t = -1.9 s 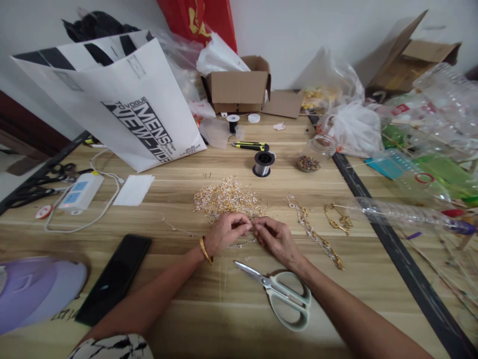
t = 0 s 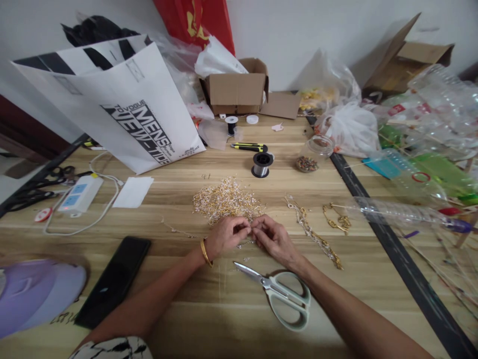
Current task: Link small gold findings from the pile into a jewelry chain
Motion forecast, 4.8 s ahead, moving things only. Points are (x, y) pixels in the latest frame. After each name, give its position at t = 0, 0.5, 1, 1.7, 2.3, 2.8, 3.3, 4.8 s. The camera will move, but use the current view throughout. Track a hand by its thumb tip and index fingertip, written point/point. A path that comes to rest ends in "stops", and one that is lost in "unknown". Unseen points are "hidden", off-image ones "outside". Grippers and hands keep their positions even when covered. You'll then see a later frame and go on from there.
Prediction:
thin gold beaded chain: (239, 245) (239, 245) (231, 246) (228, 248) (229, 249) (227, 247) (226, 248) (237, 248)
left hand: (250, 230)/(251, 236) (251, 229)/(250, 236) (251, 225)/(253, 229) (245, 214)/(243, 218) (244, 213)/(241, 217) (249, 221)/(246, 224) (252, 233)/(248, 236) (257, 231)/(252, 233)
right hand: (254, 230)/(252, 230) (253, 231)/(253, 232) (261, 220)/(255, 224) (257, 226)/(255, 225) (255, 234)/(253, 238) (255, 233)/(251, 235) (265, 223)/(260, 216) (250, 233)/(252, 234)

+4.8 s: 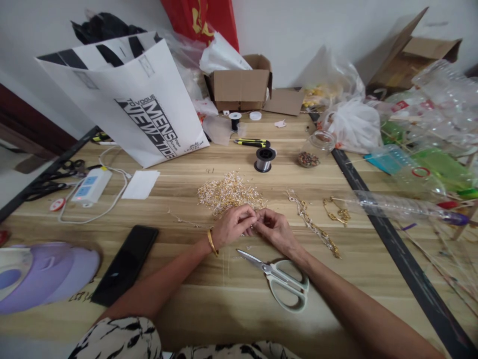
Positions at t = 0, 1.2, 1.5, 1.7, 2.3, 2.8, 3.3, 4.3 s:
thin gold beaded chain: (240, 235) (224, 237) (224, 238) (225, 238) (245, 229) stops
left hand: (260, 220)/(255, 222) (232, 199)/(229, 204) (238, 204)/(235, 209) (243, 209)/(242, 214) (251, 232)/(252, 232) (251, 231)/(252, 231) (252, 230)/(253, 230) (257, 226)/(255, 225)
right hand: (252, 222)/(254, 224) (259, 218)/(261, 223) (260, 218)/(262, 222) (259, 218)/(262, 221) (261, 217)/(263, 221) (261, 215)/(263, 219) (262, 215)/(262, 219) (258, 218)/(260, 222)

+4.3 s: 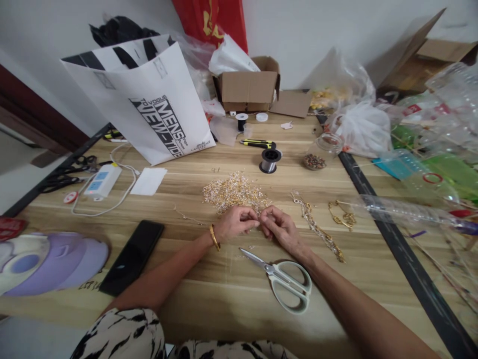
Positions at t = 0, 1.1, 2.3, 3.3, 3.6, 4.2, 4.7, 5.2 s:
scissors with pale green handles: (279, 277) (281, 280) (277, 292) stops
thin gold beaded chain: (249, 228) (229, 234) (228, 226) (256, 223) (221, 223) stops
left hand: (261, 226)/(259, 225) (264, 269)/(263, 269) (244, 250)/(240, 254) (252, 241)/(252, 241) (253, 240)/(253, 241) (250, 244)/(245, 249) (250, 247)/(245, 249) (252, 250)/(250, 253)

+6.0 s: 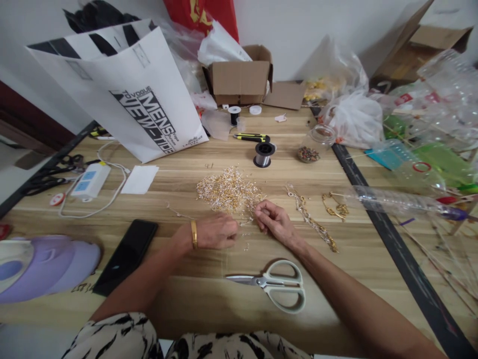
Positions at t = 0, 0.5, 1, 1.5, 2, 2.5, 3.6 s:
thin gold beaded chain: (240, 223) (222, 229) stops
left hand: (232, 240)/(228, 244) (221, 191)/(220, 194) (217, 202)/(218, 204) (227, 199)/(229, 204) (230, 198)/(230, 196) (236, 199)/(237, 203) (228, 200)/(228, 202)

